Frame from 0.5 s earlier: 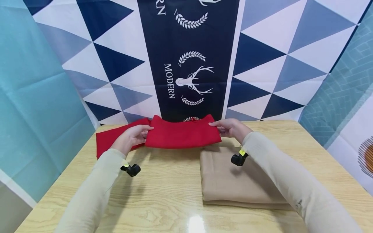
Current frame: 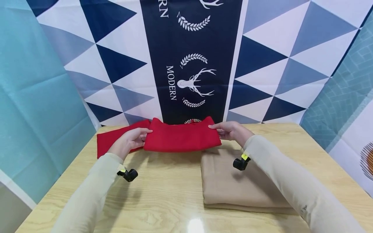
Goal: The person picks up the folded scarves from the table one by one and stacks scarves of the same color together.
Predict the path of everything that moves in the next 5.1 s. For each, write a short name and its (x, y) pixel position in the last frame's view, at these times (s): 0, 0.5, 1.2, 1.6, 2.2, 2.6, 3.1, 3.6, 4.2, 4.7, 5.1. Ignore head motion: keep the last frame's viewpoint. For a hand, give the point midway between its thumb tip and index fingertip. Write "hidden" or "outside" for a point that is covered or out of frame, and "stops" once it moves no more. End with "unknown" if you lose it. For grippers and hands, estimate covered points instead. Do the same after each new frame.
folded red scarf: (182, 138) (180, 140) (180, 139) (178, 140) (174, 142) (172, 143) (170, 144) (167, 147) (164, 149) (161, 152) (159, 154)
left hand: (158, 129) (156, 131) (155, 131) (153, 131) (150, 134) (148, 135) (146, 136) (143, 139) (139, 141) (137, 143) (135, 144)
right hand: (217, 128) (215, 128) (215, 129) (214, 129) (210, 130) (208, 131) (207, 132) (204, 134) (201, 137) (199, 141) (197, 144)

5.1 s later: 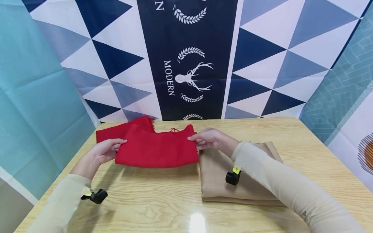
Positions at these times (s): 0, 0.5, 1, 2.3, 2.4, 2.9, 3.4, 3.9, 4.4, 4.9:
folded red scarf: (157, 149) (156, 151) (154, 153) (155, 165) (156, 165) (157, 168) stops
left hand: (132, 139) (131, 141) (130, 143) (133, 154) (132, 156) (134, 161) (128, 165) (128, 165) (128, 157) (117, 144)
right hand: (195, 138) (193, 140) (191, 143) (192, 155) (192, 156) (193, 161) (197, 158) (190, 160) (183, 165) (180, 171)

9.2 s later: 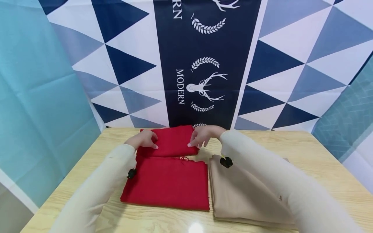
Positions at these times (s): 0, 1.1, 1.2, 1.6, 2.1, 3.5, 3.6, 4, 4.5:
left hand: (163, 144) (148, 142) (149, 142) (148, 140) (149, 141) (150, 137) (150, 137) (149, 132) (148, 131)
right hand: (196, 146) (197, 131) (197, 132) (197, 134) (196, 134) (194, 133) (195, 133) (194, 131) (197, 130)

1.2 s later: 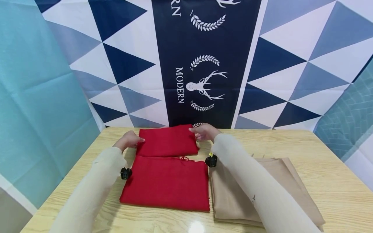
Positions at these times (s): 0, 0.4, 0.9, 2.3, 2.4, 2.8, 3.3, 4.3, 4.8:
left hand: (148, 142) (147, 140) (148, 141) (149, 137) (149, 137) (148, 132) (147, 131) (147, 133) (147, 134)

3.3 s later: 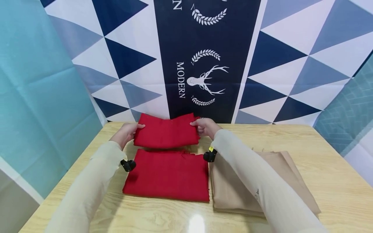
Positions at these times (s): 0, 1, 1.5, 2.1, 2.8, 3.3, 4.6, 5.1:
folded red scarf: (167, 132) (167, 135) (167, 136) (165, 138) (166, 138) (165, 141) (165, 143) (164, 145)
left hand: (149, 126) (149, 128) (149, 129) (147, 130) (147, 130) (148, 132) (148, 136) (147, 135)
right hand: (198, 125) (201, 127) (197, 129) (198, 130) (199, 131) (199, 132) (199, 135) (200, 136)

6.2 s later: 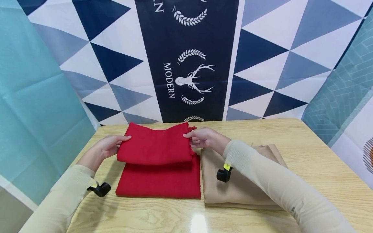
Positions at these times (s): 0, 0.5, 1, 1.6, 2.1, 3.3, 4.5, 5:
folded red scarf: (156, 146) (156, 147) (157, 148) (158, 150) (157, 151) (158, 154) (158, 157) (158, 158)
left hand: (138, 138) (139, 138) (139, 140) (139, 142) (139, 143) (138, 145) (137, 148) (138, 149)
right hand: (191, 135) (192, 136) (192, 137) (194, 138) (194, 140) (194, 143) (194, 147) (195, 148)

